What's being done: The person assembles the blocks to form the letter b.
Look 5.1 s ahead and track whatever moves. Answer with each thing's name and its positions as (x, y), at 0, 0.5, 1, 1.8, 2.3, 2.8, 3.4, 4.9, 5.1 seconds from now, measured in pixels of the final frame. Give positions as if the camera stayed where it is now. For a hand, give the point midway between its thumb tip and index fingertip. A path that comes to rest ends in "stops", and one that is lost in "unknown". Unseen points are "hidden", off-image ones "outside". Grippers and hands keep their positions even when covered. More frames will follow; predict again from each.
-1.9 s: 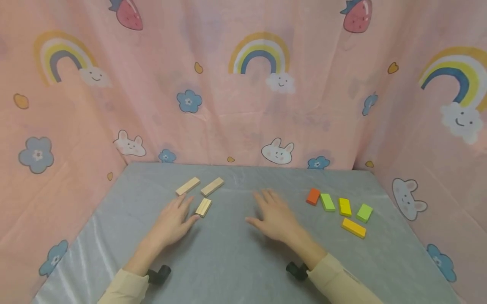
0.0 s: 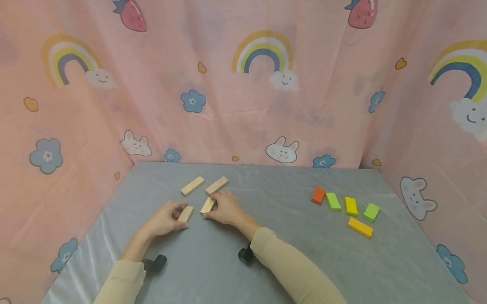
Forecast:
short striped wooden block: (208, 206) (212, 207) (221, 212) (250, 215) (260, 212) (263, 215) (260, 217) stops
short plain wooden block: (186, 215) (187, 214) (187, 214) (187, 214) (187, 215) (187, 214) (190, 215) (233, 228) (238, 232)
left hand: (196, 214) (197, 214) (197, 214) (197, 214) (197, 214) (197, 215) (200, 214) (243, 228) (249, 231)
right hand: (215, 205) (219, 207) (227, 210) (256, 214) (267, 212) (270, 214) (267, 217) stops

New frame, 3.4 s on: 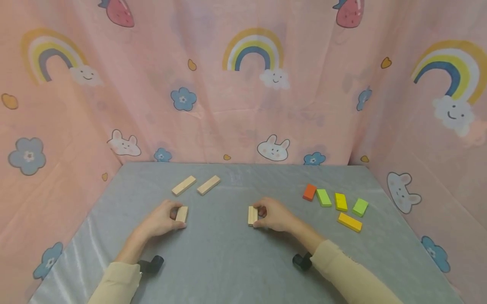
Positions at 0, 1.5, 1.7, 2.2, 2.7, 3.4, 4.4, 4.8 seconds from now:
short plain wooden block: (181, 215) (226, 226) (231, 231) (243, 237) (245, 240) (248, 243) stops
left hand: (192, 214) (236, 226) (241, 230) (252, 237) (254, 242) stops

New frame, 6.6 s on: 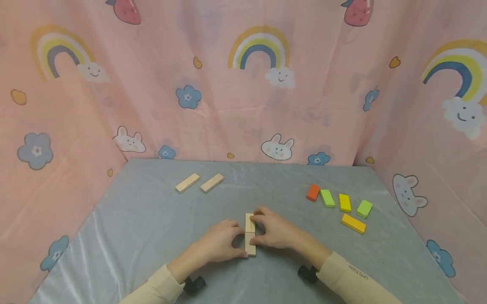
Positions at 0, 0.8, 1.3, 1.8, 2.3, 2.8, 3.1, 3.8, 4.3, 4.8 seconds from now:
long wooden block: (212, 182) (212, 182) (212, 182) (212, 182) (214, 182) (216, 185) (215, 185) (217, 185) (226, 186) (235, 190)
left hand: (253, 244) (237, 210) (226, 190) (217, 182) (218, 181) (222, 185) (224, 185) (227, 184) (235, 185) (245, 189)

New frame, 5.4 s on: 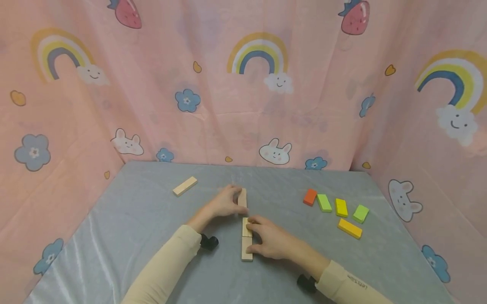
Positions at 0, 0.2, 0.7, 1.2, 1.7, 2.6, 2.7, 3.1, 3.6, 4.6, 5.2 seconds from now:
left hand: (252, 198) (254, 200) (255, 202) (257, 202) (256, 202) (245, 192) (241, 190) (228, 183) (208, 175) (198, 180) (201, 186)

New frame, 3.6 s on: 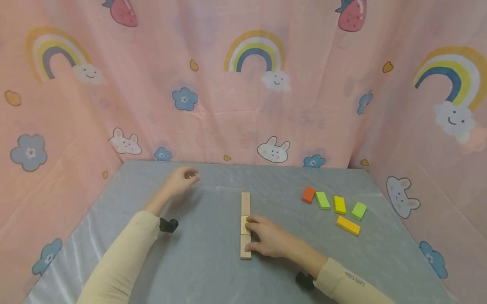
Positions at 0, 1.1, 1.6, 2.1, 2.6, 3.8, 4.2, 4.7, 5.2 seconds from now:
long pale wooden block: hidden (187, 186) (189, 187) (189, 187) (192, 187) (211, 186) (219, 185) (228, 184) (234, 180)
left hand: (207, 174) (197, 179) (199, 185) (200, 186) (203, 186) (223, 186) (230, 185) (239, 184) (245, 181)
right hand: (252, 235) (252, 236) (252, 236) (252, 236) (252, 236) (268, 230) (281, 223) (297, 214) (312, 206)

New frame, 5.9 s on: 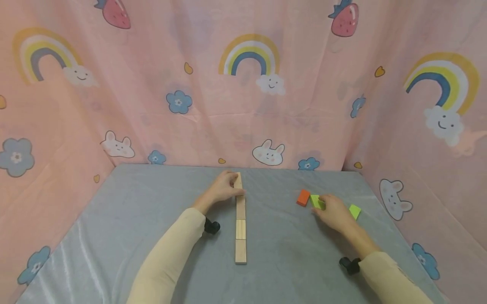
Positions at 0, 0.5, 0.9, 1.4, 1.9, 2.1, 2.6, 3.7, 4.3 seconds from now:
lime green block: (317, 202) (317, 202) (317, 202) (316, 201) (317, 201) (316, 201) (316, 200) (291, 199) (274, 200)
left hand: (249, 182) (250, 183) (251, 185) (250, 185) (249, 187) (249, 189) (248, 196) (250, 206) (251, 209)
right hand: (321, 204) (321, 205) (321, 205) (321, 205) (325, 203) (326, 204) (325, 201) (300, 198) (284, 200)

